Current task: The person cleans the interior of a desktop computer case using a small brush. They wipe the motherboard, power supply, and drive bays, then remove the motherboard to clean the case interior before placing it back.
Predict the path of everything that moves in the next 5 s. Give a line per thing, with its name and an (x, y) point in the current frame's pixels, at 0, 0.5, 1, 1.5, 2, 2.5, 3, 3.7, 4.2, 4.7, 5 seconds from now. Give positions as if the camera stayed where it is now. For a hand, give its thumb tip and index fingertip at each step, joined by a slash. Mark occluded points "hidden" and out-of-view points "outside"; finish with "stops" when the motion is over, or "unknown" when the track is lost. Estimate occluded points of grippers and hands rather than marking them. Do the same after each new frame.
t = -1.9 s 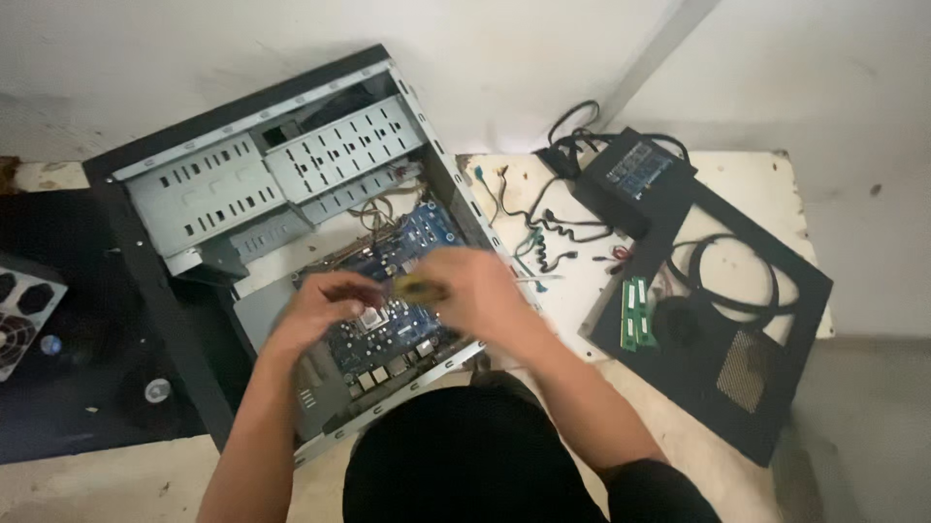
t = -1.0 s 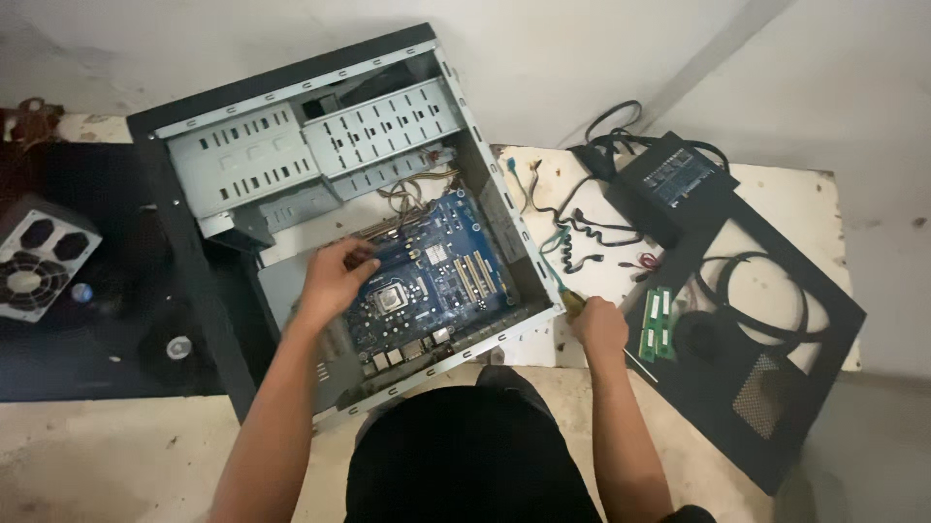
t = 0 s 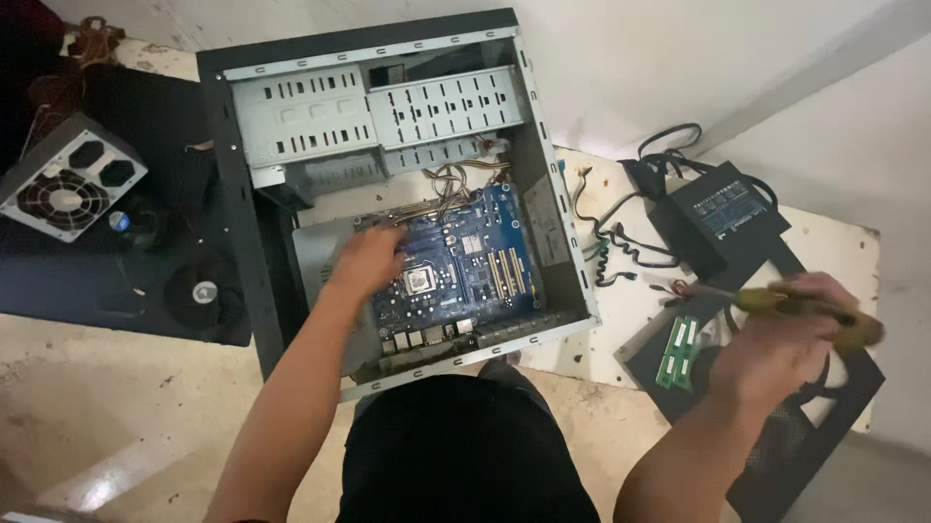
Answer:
yellow-handled screwdriver: (778, 304) (571, 257) (548, 248) (486, 256) (522, 243) (496, 254) (520, 247) (532, 262) (524, 298) (513, 300) (511, 299)
left hand: (399, 257)/(401, 250) (377, 253)/(375, 236) (371, 249)/(367, 247) (378, 253)/(373, 246) (379, 257)/(376, 253) (364, 243)/(363, 244) (364, 243)/(366, 252) (371, 259)/(364, 248) (382, 250)/(368, 233) (385, 251)/(374, 233) (389, 252)/(375, 236)
right hand: (839, 318)/(799, 287) (581, 251)/(608, 231) (563, 239)/(585, 223) (495, 249)/(509, 235) (525, 237)/(548, 223) (500, 248)/(518, 234) (524, 242)/(545, 231) (543, 256)/(562, 247) (528, 292)/(541, 282) (516, 296)/(528, 287) (512, 292)/(522, 286)

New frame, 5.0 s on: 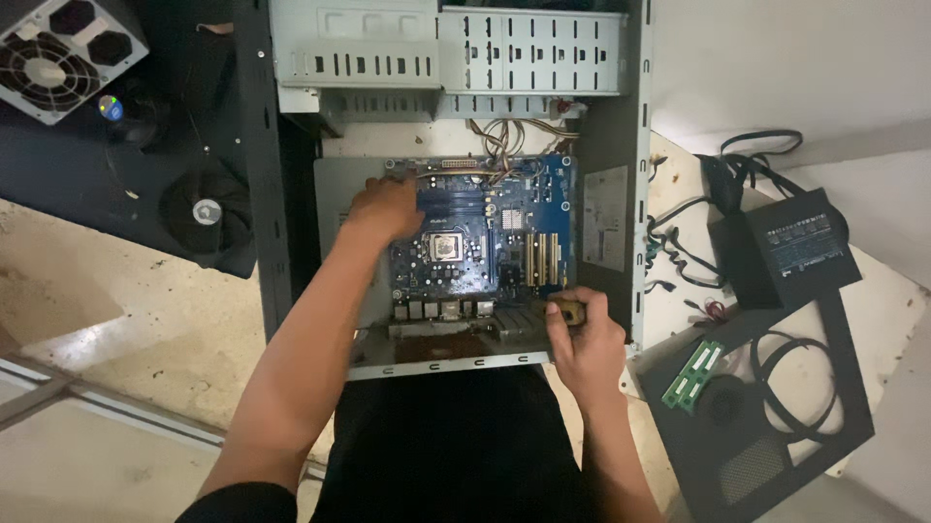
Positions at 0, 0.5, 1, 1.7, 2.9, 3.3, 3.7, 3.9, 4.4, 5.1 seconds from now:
yellow-handled screwdriver: (553, 309) (551, 309) (535, 319) (537, 330) (542, 322) (543, 328) (539, 326) (543, 320) (545, 298) (552, 314)
left hand: (420, 213)/(407, 188) (418, 213)/(410, 188) (419, 214)/(412, 190) (413, 211)/(410, 193) (415, 211)/(411, 187) (414, 202)/(405, 178) (417, 189)/(413, 170) (419, 187)/(418, 169) (533, 306)/(564, 276) (543, 345)/(570, 308)
right hand: (556, 303)/(568, 297) (554, 305)/(569, 297) (530, 336)/(530, 317) (534, 346)/(528, 317) (535, 335)/(553, 307) (529, 340)/(534, 318) (534, 357)/(531, 314) (539, 331)/(567, 305) (551, 339)/(539, 286) (545, 340)/(539, 314)

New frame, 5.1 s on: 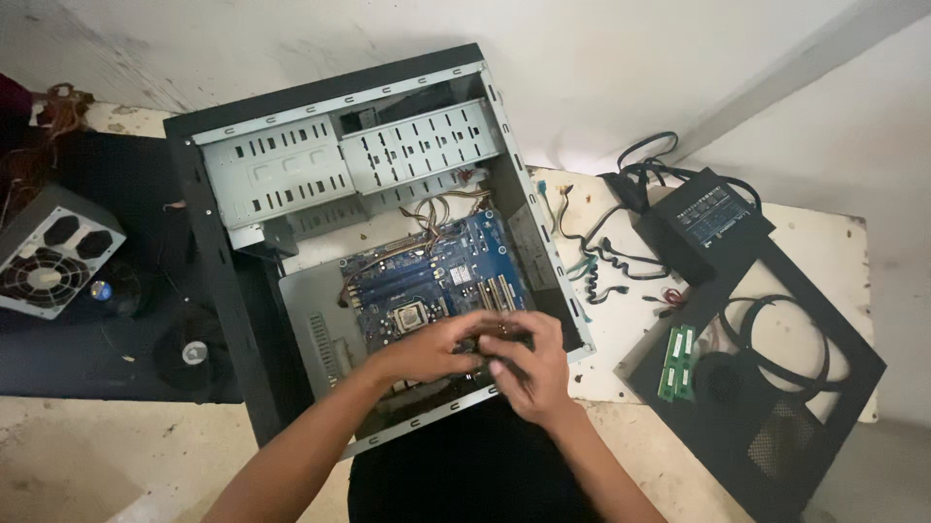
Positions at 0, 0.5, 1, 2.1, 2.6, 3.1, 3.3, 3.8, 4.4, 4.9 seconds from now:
yellow-handled screwdriver: (492, 338) (492, 346) (484, 343) (484, 342) (489, 346) (480, 348) (485, 347) (490, 351) (484, 354) (479, 354)
left hand: (490, 366)/(508, 329) (488, 371)/(492, 341) (489, 356)/(500, 344) (481, 364)/(493, 340) (493, 368)/(503, 349) (484, 366)/(500, 348) (488, 373)/(491, 346) (483, 362)/(490, 358) (484, 372)/(492, 349) (480, 373)/(483, 358)
right hand: (490, 362)/(481, 342) (478, 369)/(481, 346) (483, 357)/(483, 342) (482, 359)/(476, 331) (484, 353)/(485, 332) (477, 369)/(475, 331) (478, 362)/(481, 334) (480, 361)/(489, 334) (476, 361)/(471, 338) (467, 372)/(479, 340)

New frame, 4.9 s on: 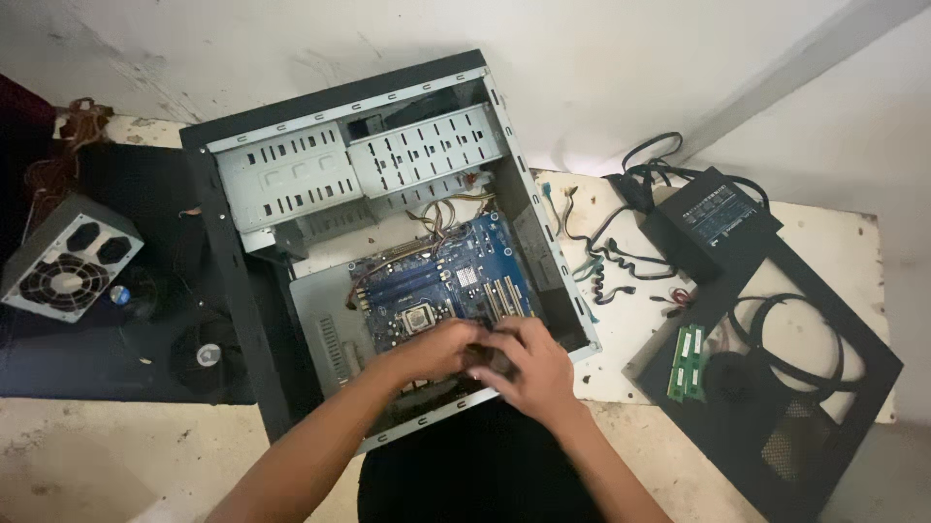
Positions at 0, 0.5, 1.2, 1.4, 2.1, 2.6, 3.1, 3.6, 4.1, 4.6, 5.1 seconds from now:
yellow-handled screwdriver: (486, 353) (492, 349) (486, 348) (490, 348) (496, 347) (518, 343) (628, 329) (480, 337) (489, 356) (667, 347) (633, 336)
left hand: (487, 372)/(490, 358) (464, 349)/(474, 341) (462, 374)/(475, 364) (464, 372)/(472, 363) (452, 332)/(456, 335) (460, 344)/(477, 322) (457, 286)/(459, 296) (454, 313)/(455, 308) (460, 345)/(465, 319) (421, 272)/(417, 259) (399, 288)/(398, 273)
right hand: (474, 369)/(485, 338) (484, 358)/(490, 340) (490, 353)/(489, 334) (501, 357)/(492, 331) (493, 357)/(492, 338) (521, 353)/(531, 327) (716, 342)/(702, 334) (475, 348)/(471, 311) (484, 365)/(480, 336) (635, 334)/(649, 330) (631, 335)/(629, 332)

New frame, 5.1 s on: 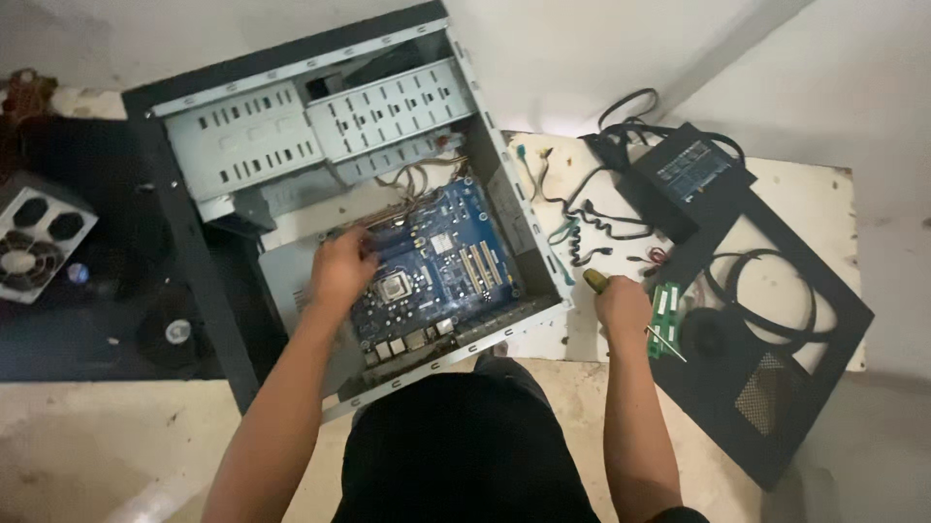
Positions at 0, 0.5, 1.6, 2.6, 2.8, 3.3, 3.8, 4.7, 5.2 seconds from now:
yellow-handled screwdriver: (611, 296) (614, 300) (532, 293) (528, 283) (530, 282) (532, 283) (533, 286) stops
left hand: (371, 255)/(369, 241) (345, 269)/(336, 259) (357, 278)/(335, 258) (359, 272)/(345, 256) (364, 277)/(349, 257) (366, 274)/(349, 257) (366, 276)/(348, 259) (359, 277)/(346, 257) (358, 275)/(351, 259)
right hand: (609, 295)/(607, 293) (601, 301)/(606, 295) (572, 275)/(545, 260) (525, 292)/(533, 271) (526, 292)/(535, 271) (528, 291)/(535, 272) (531, 302)/(528, 287) (529, 286)/(557, 286) (526, 294)/(547, 282)

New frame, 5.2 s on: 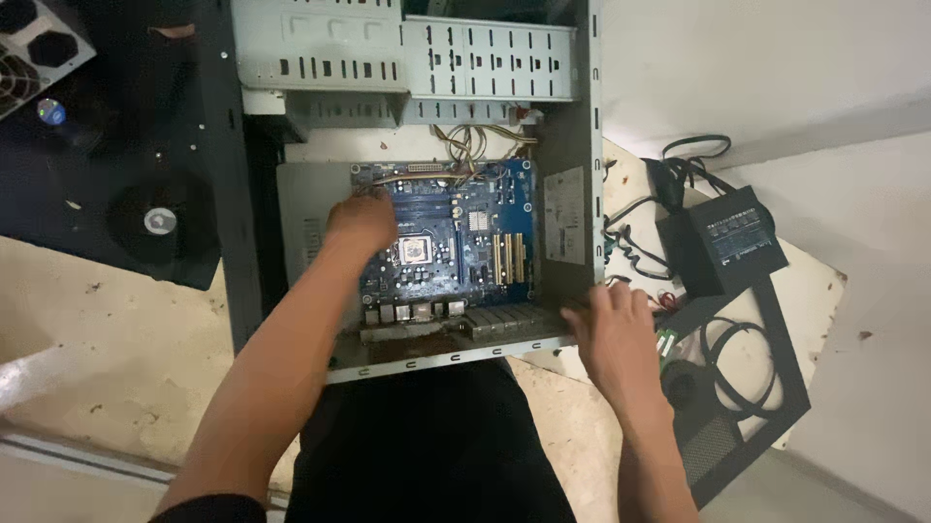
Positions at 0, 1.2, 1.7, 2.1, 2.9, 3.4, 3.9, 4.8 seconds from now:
yellow-handled screwdriver: (580, 312) (580, 298) (593, 300) (603, 312) (590, 303) (598, 308) (594, 311) (602, 316)
right hand: (567, 313)/(591, 308) (586, 305)/(586, 278) (589, 317)/(597, 276) (579, 311)/(614, 276) (584, 333)/(582, 280) (581, 310)/(603, 289) (592, 336)/(587, 306) (588, 320)/(600, 306)

